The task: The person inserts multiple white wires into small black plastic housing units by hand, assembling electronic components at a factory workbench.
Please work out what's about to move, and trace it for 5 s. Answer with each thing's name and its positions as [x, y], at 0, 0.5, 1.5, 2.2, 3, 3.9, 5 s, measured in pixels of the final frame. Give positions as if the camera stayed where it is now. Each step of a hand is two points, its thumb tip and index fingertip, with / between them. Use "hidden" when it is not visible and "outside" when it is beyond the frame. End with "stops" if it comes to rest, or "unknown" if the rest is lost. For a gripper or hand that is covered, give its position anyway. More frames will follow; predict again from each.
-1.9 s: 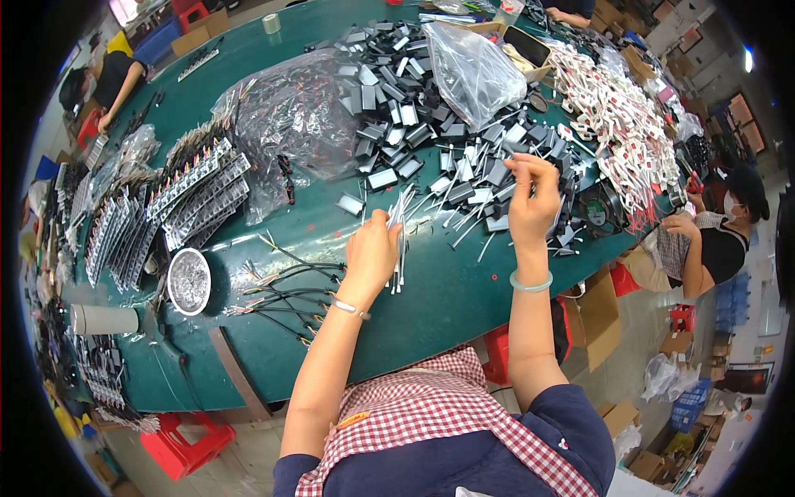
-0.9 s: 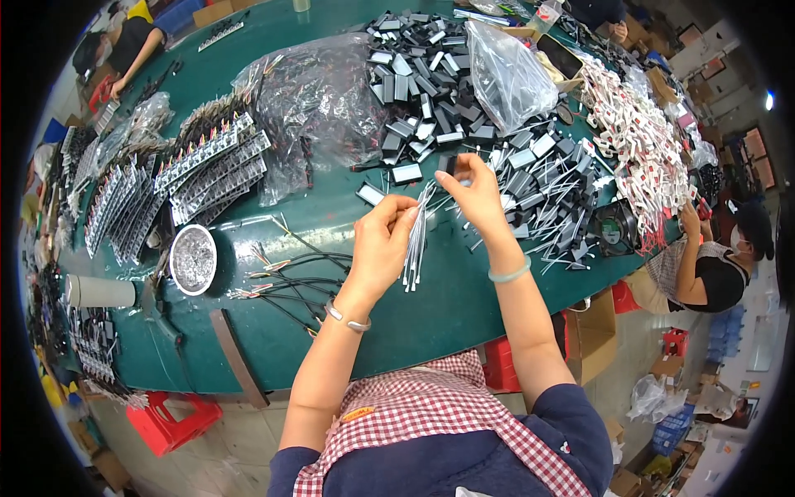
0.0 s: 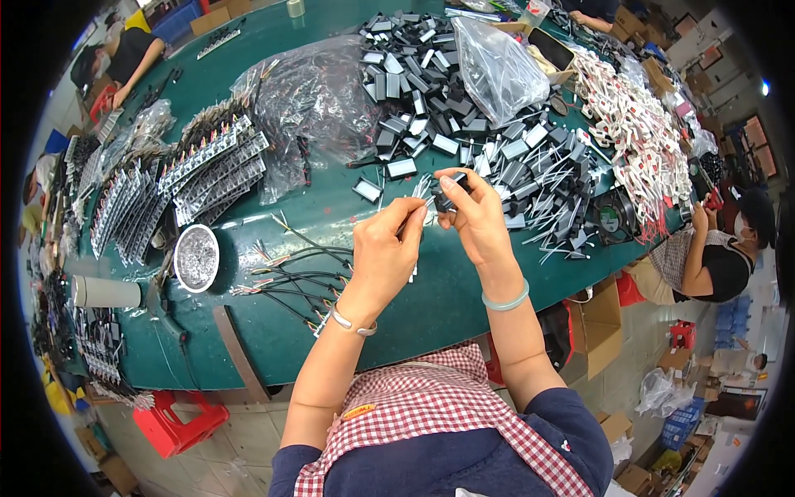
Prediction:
small black plastic housing: [450, 194] [453, 194] [431, 214] hidden hidden hidden hidden
small black plastic housing: hidden hidden hidden hidden hidden [458, 211] [455, 228]
short white wire: [429, 200] [426, 202] [417, 222] hidden hidden hidden hidden
left hand: [421, 211]/[420, 206] [418, 209]/[416, 208] [421, 217]/[412, 221] [406, 225]/[391, 217] [375, 202]/[377, 189] [427, 220]/[428, 215] [432, 232]/[429, 235]
right hand: [445, 181]/[439, 176] [437, 186]/[436, 178] [427, 213]/[428, 212] [499, 196]/[504, 188] [423, 145]/[426, 142] [471, 199]/[450, 184] [452, 223]/[448, 224]

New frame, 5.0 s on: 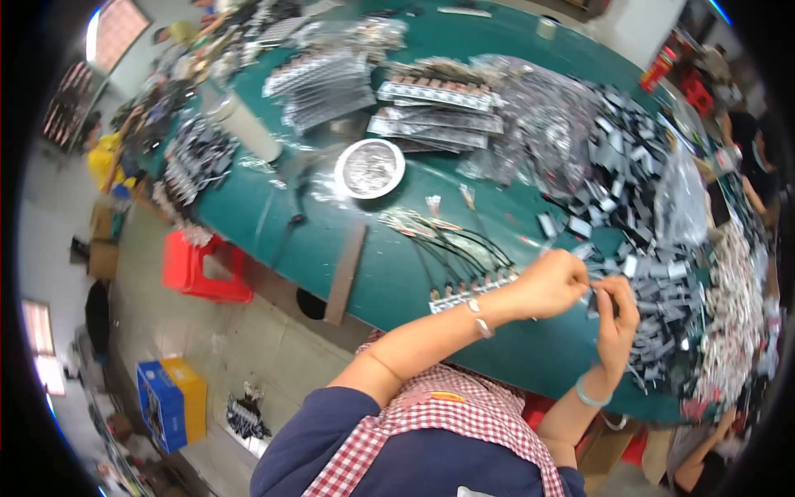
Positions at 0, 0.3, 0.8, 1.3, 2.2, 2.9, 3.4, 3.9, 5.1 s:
small black plastic housing: [600, 296] [582, 297] [584, 303] [588, 303] [591, 294] hidden hidden hidden hidden
small black plastic housing: [579, 227] [579, 227] [579, 227] [579, 227] [579, 227] [579, 227] [579, 227] [601, 242] [618, 277]
short white wire: [589, 285] [572, 284] [578, 296] [578, 294] [575, 289] hidden hidden hidden hidden
short white wire: hidden hidden hidden hidden hidden hidden [558, 255] [579, 239] [590, 275]
left hand: [584, 288]/[577, 288] [567, 285]/[563, 286] [574, 294]/[565, 296] [572, 298]/[571, 294] [580, 298]/[570, 296] [560, 270]/[553, 257] [554, 260]/[543, 257] [576, 243]/[580, 238] [585, 271]/[584, 277]
right hand: [600, 291]/[597, 290] [584, 284]/[578, 285] [591, 288]/[584, 289] [606, 284]/[588, 290] [608, 292]/[605, 292] [669, 292]/[670, 290] [581, 239]/[591, 222] [615, 247]/[604, 225] [623, 289]/[625, 254]

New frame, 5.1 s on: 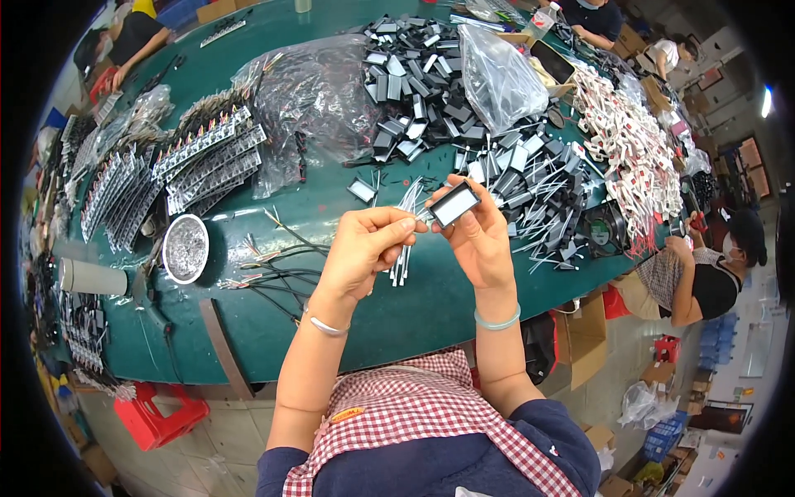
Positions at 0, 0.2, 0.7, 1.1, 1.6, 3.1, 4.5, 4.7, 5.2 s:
small black plastic housing: [455, 204] [450, 208] [426, 215] [461, 187] hidden hidden hidden hidden hidden
small black plastic housing: [361, 190] [361, 190] [361, 190] [361, 190] [361, 190] [411, 205] [407, 213] [423, 219] hidden
short white wire: hidden hidden hidden hidden hidden [388, 222] [399, 229] [413, 229] hidden
left hand: [413, 221]/[420, 225] [412, 220]/[421, 226] [410, 224]/[407, 228] [419, 232]/[411, 236] [402, 224]/[388, 221] [381, 235]/[381, 224] [404, 232]/[397, 233] [412, 237]/[404, 240] [402, 224]/[389, 218]
right hand: [466, 213]/[453, 176] [455, 220]/[455, 181] [437, 227]/[450, 195] [461, 216]/[461, 212] [527, 178]/[531, 170] [424, 197]/[410, 179] [428, 216]/[437, 199] [426, 224]/[426, 223] [538, 172]/[540, 169]

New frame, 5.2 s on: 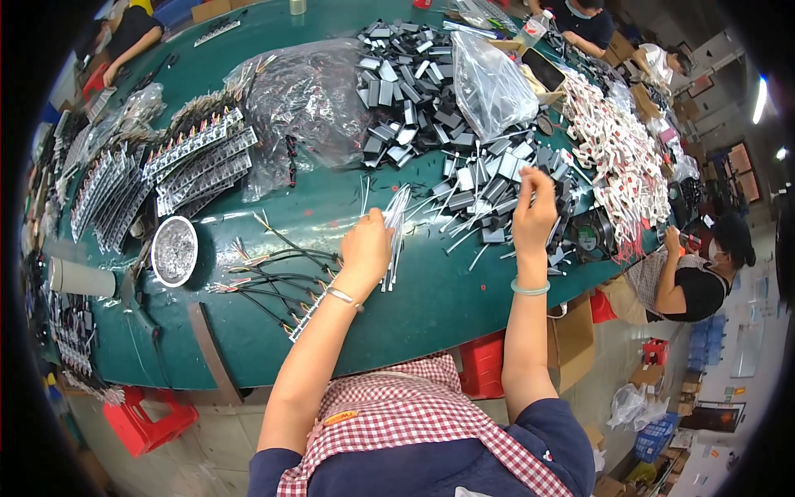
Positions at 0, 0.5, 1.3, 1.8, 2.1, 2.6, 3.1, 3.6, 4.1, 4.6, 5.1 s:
small black plastic housing: hidden hidden [420, 198] [426, 208] [430, 208] [420, 217] [449, 203] hidden hidden hidden hidden
short white wire: hidden [384, 218] [401, 207] [410, 216] [409, 216] [404, 225] [417, 224] hidden hidden hidden hidden
left hand: [390, 230]/[378, 223] [384, 228]/[374, 229] [395, 218]/[400, 202] [403, 224]/[405, 213] [401, 225]/[404, 217] [409, 226]/[403, 225] [403, 235]/[394, 234] [388, 234]/[376, 229] [386, 224]/[375, 227] [391, 207]/[392, 210] [392, 220]/[398, 220]
right hand: [527, 179]/[528, 176] [420, 146]/[427, 137] [428, 177]/[423, 174] [432, 189]/[430, 184] [435, 188]/[435, 184] [419, 206]/[428, 192] [455, 206]/[456, 209] [510, 185]/[517, 180] [424, 148]/[434, 146] [425, 148]/[438, 153] [416, 165]/[429, 158]

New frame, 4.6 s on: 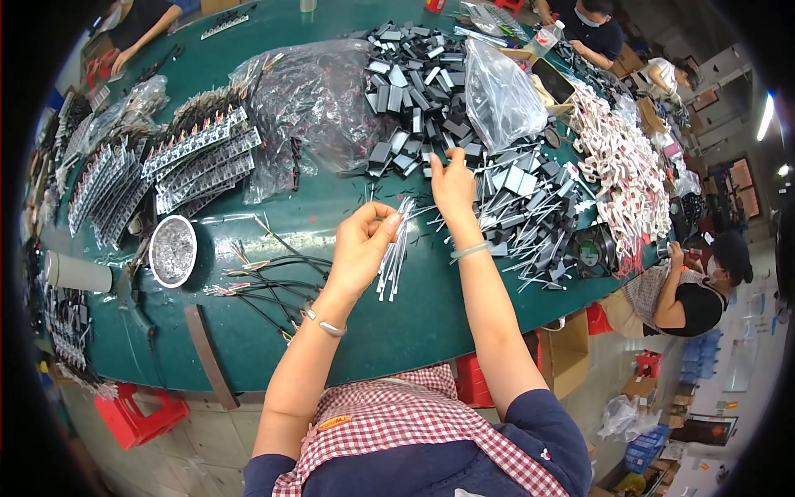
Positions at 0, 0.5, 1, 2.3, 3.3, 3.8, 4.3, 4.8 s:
small black plastic housing: hidden [434, 174] [424, 205] [435, 260] [436, 260] [437, 262] [433, 275] [413, 263]
short white wire: [402, 217] [408, 224] [401, 214] [406, 253] [407, 253] [410, 256] [409, 270] [406, 276]
left hand: [399, 218]/[398, 220] [399, 231]/[405, 231] [395, 220]/[400, 212] [395, 256]/[396, 256] [400, 259]/[399, 257] [401, 265]/[402, 260] [403, 274]/[401, 269] [414, 279]/[404, 286]
right hand: [433, 156]/[446, 161] [423, 173]/[436, 166] [429, 222]/[429, 193] [448, 274]/[443, 239] [452, 275]/[451, 237] [453, 276]/[455, 234] [446, 292]/[444, 256] [417, 270]/[415, 261]

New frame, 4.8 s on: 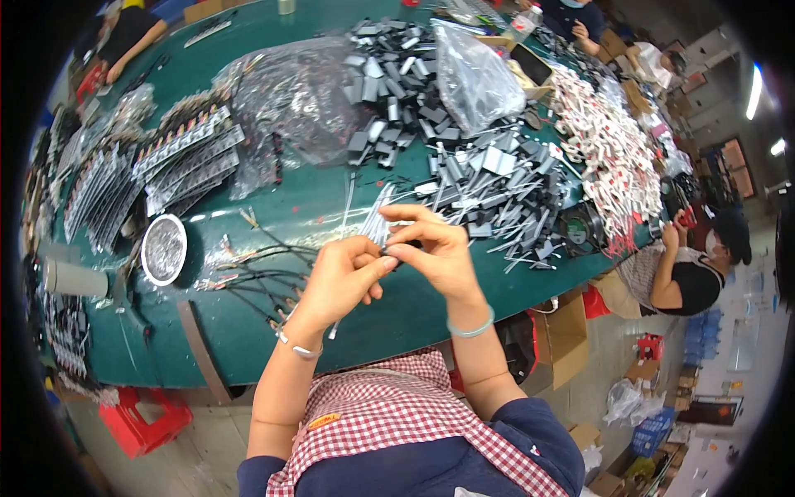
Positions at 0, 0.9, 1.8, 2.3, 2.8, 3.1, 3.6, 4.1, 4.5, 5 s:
small black plastic housing: hidden hidden [388, 170] [409, 214] [399, 216] [389, 223] [408, 209] [400, 220] [391, 228] hidden
short white wire: hidden hidden [351, 189] [384, 212] [384, 215] [374, 215] [381, 220] [380, 230] [381, 240] hidden
left hand: [392, 259]/[384, 268] [377, 227]/[370, 224] [341, 202]/[351, 195] [373, 221]/[382, 203] [375, 221]/[378, 211] [368, 219]/[371, 209] [372, 231]/[372, 220] [378, 237]/[377, 232] [387, 246]/[379, 250] [378, 232]/[364, 227]
right hand: [394, 250]/[392, 241] [473, 171]/[485, 164] [388, 180]/[387, 150] [432, 202]/[405, 189] [423, 207]/[399, 183] [401, 228]/[394, 193] [418, 217]/[423, 188] [407, 233]/[421, 199] [392, 238]/[397, 232] [526, 169]/[528, 168]

